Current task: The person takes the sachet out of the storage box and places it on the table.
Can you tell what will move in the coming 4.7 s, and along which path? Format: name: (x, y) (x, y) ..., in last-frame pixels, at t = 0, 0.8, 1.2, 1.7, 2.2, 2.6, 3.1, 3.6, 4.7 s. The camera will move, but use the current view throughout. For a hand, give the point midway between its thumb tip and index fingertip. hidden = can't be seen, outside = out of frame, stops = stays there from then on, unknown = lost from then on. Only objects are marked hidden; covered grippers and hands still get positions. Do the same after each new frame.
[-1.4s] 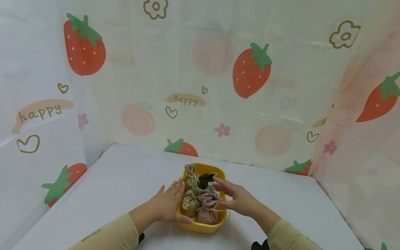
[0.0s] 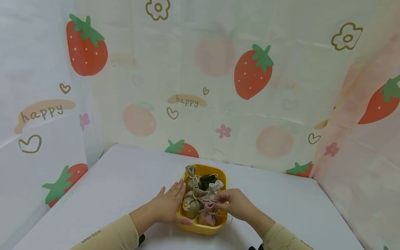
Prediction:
pink drawstring sachet: (209, 215) (211, 212) (215, 208) (225, 198) (238, 189) (246, 185) (250, 183) (247, 185) (245, 192)
right hand: (210, 200) (213, 195) (218, 188) (226, 179) (237, 172) (245, 169) (249, 167) (247, 170) (246, 175)

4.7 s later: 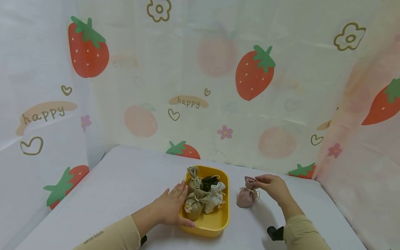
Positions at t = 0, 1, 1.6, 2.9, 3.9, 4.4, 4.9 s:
white drawstring sachet: (214, 197) (214, 197) (214, 197) (212, 201) (211, 203) (216, 198) (220, 191)
right hand: (248, 177) (240, 169) (226, 174) (217, 187) (217, 189) (220, 182) (225, 176)

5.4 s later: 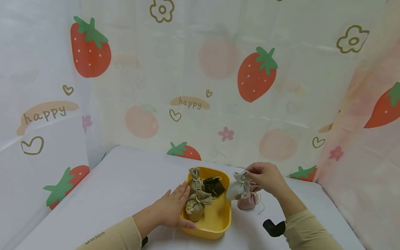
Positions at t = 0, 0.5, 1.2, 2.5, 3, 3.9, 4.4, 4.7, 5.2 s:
white drawstring sachet: (239, 187) (259, 177) (277, 174) (268, 191) stops
right hand: (239, 171) (260, 161) (277, 161) (267, 178) (265, 180) (268, 172) (264, 164) (255, 163) (232, 166)

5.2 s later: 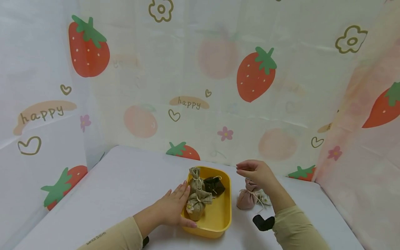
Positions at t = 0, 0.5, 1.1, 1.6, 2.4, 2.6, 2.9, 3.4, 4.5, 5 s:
olive sachet with a daisy: (198, 205) (198, 205) (198, 205) (198, 205) (197, 206) (198, 205) (198, 205) (203, 206) (225, 187) (249, 184)
right hand: (232, 166) (219, 168) (209, 174) (205, 180) (204, 193) (205, 191) (205, 189) (206, 187) (229, 168) (253, 165)

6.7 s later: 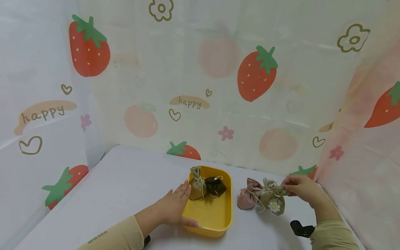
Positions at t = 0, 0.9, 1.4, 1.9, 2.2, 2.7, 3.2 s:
olive sachet with a daisy: (274, 201) (268, 207) stops
right hand: (275, 183) (268, 190) (270, 185) (269, 180) (267, 175) (255, 169) (237, 168)

